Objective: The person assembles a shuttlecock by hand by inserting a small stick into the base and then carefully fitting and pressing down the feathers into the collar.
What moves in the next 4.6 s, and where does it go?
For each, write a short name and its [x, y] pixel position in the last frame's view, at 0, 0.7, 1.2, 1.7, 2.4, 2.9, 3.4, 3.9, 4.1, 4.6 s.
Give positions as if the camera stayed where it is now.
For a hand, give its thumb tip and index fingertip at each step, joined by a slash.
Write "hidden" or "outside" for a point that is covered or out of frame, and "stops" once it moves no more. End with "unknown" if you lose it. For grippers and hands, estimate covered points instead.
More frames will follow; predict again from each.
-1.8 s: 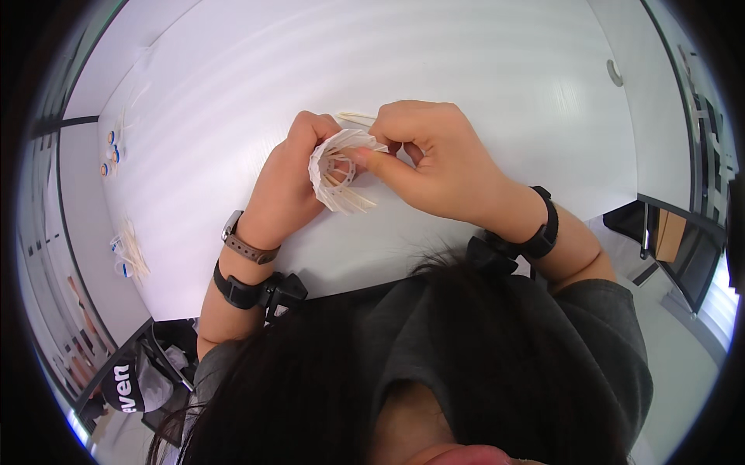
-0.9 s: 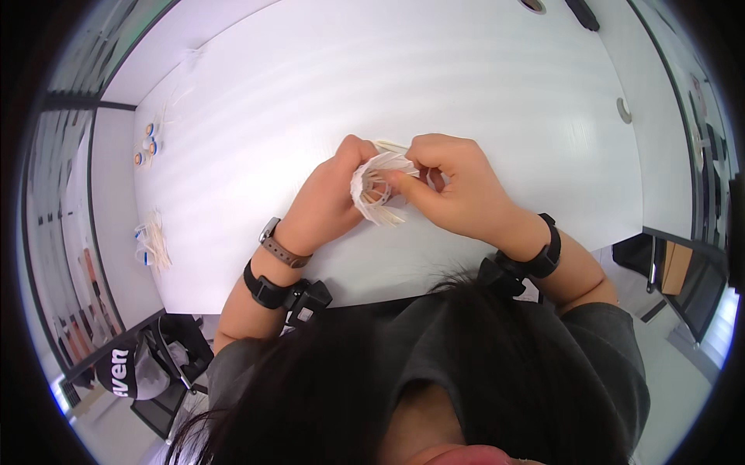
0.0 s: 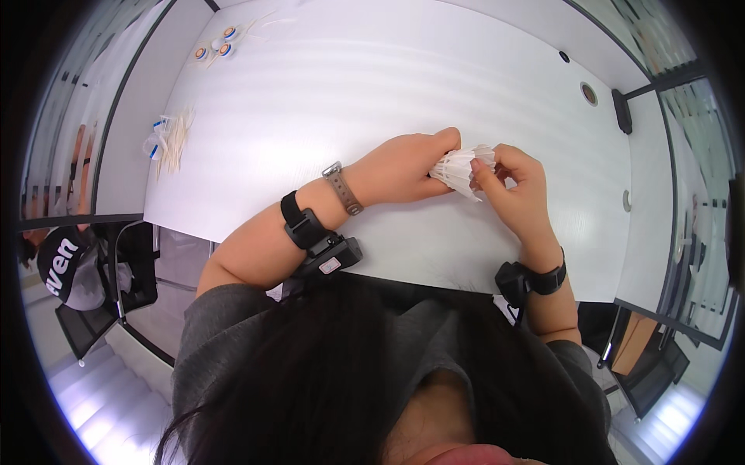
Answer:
white feather shuttlecock: [462, 171] [453, 141] [403, 87] [435, 127] [432, 115] [436, 122] [430, 125] [430, 127] [430, 130] [430, 134]
single white feather: hidden hidden [474, 159] [479, 153] [486, 145] [482, 151] [490, 149] [495, 151] [494, 153] [496, 147]
left hand: [455, 183]/[447, 156] [460, 157]/[439, 132] [429, 108]/[411, 89] [447, 125]/[429, 103] [443, 139]/[442, 123] [448, 145]/[445, 127] [453, 153]/[448, 129] [457, 149]/[444, 135] [455, 147]/[442, 135] [455, 154]/[444, 141]
right hand: [471, 165]/[475, 172] [520, 142]/[519, 154] [465, 168]/[473, 121] [470, 153]/[463, 117] [486, 146]/[492, 112] [478, 155]/[478, 120] [484, 151]/[477, 123] [485, 150]/[472, 143] [488, 150]/[476, 146] [522, 141]/[505, 137]

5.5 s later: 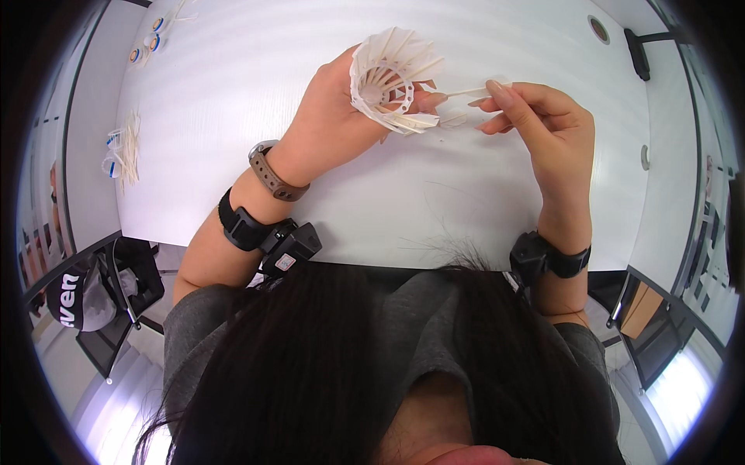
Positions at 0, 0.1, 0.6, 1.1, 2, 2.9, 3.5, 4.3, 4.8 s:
white feather shuttlecock: [391, 83] [391, 82] [402, 98] [410, 97] [417, 96] [426, 117] [427, 108] stops
single white feather: [480, 91] [478, 88] [478, 96] [487, 97] [484, 99] [474, 110] [467, 104] [468, 103] [463, 100]
left hand: [425, 109]/[408, 82] [425, 107]/[411, 81] [427, 114]/[417, 88] [424, 117]/[423, 76] [426, 126]/[433, 87] [420, 132]/[436, 90] [419, 131]/[429, 84] stops
right hand: [499, 95]/[487, 90] [505, 92]/[491, 85] [468, 100]/[458, 103] [477, 100]/[478, 98] [474, 99]/[476, 107] [457, 114]/[465, 121] [481, 105]/[474, 110] [483, 97]/[478, 110] [476, 98]/[467, 107]

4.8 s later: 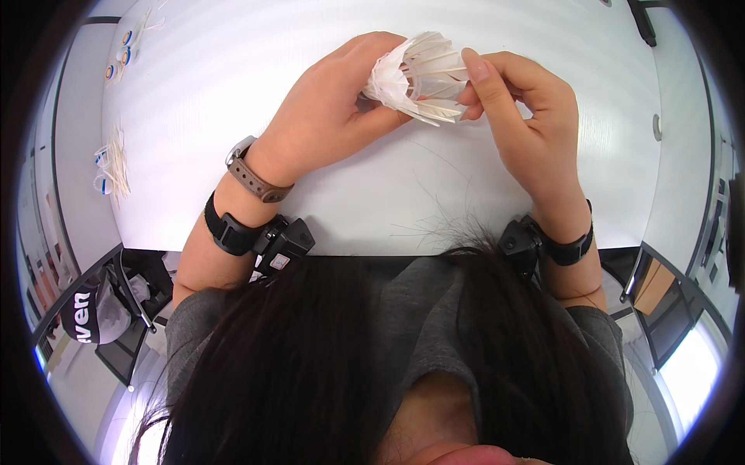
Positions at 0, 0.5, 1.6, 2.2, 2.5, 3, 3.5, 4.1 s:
white feather shuttlecock: [413, 79] [413, 85] [412, 101] [420, 106] [419, 113] [414, 118] [412, 112] [410, 97]
single white feather: [452, 69] [452, 77] [449, 87] [459, 95] [460, 99] [453, 102] [449, 96] [449, 95]
left hand: [408, 108]/[413, 54] [414, 124]/[421, 70] [414, 131]/[418, 77] [420, 129]/[425, 79] [421, 130]/[424, 84] [411, 129]/[420, 88] [409, 130]/[420, 87] [416, 145]/[427, 93]
right hand: [466, 65]/[458, 75] [471, 71]/[464, 81] [465, 89]/[470, 97] [446, 112]/[454, 107] [450, 110]/[459, 117] [437, 108]/[445, 119] [434, 105]/[443, 116] [477, 74]/[465, 75]

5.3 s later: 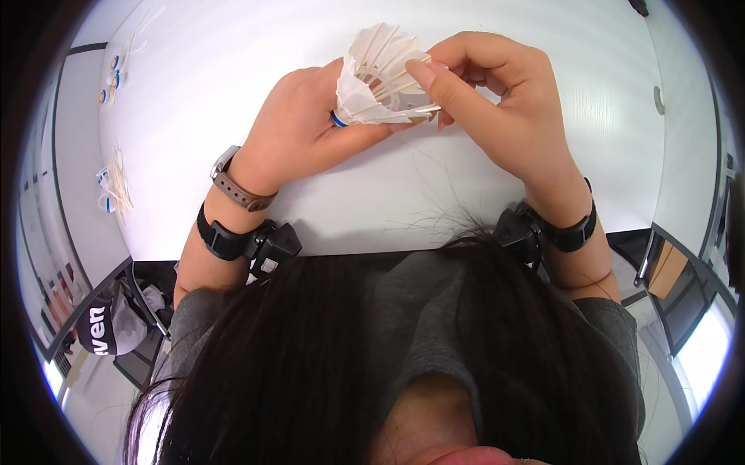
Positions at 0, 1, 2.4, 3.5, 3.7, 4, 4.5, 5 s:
left hand: [392, 126]/[394, 83] [394, 121]/[380, 76] [389, 113]/[368, 76] [390, 109]/[369, 72] [389, 108]/[368, 72] [389, 109]/[368, 73] [386, 109]/[373, 66] [388, 112]/[378, 66]
right hand: [416, 77]/[420, 81] [412, 74]/[409, 62] [406, 74]/[399, 76] [395, 56]/[402, 74] [398, 53]/[404, 72] [400, 50]/[404, 67] [407, 50]/[407, 53] [408, 55]/[404, 63]

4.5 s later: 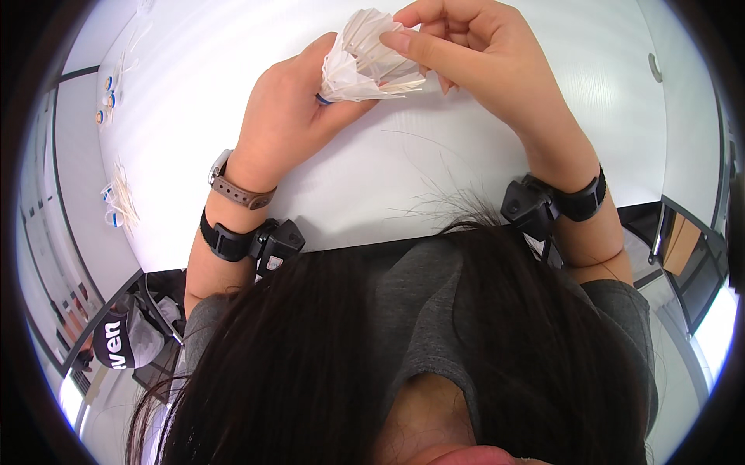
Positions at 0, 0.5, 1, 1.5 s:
right hand: [390, 35]/[391, 39] [392, 40]/[390, 50] [382, 49]/[380, 56] [380, 47]/[383, 55]

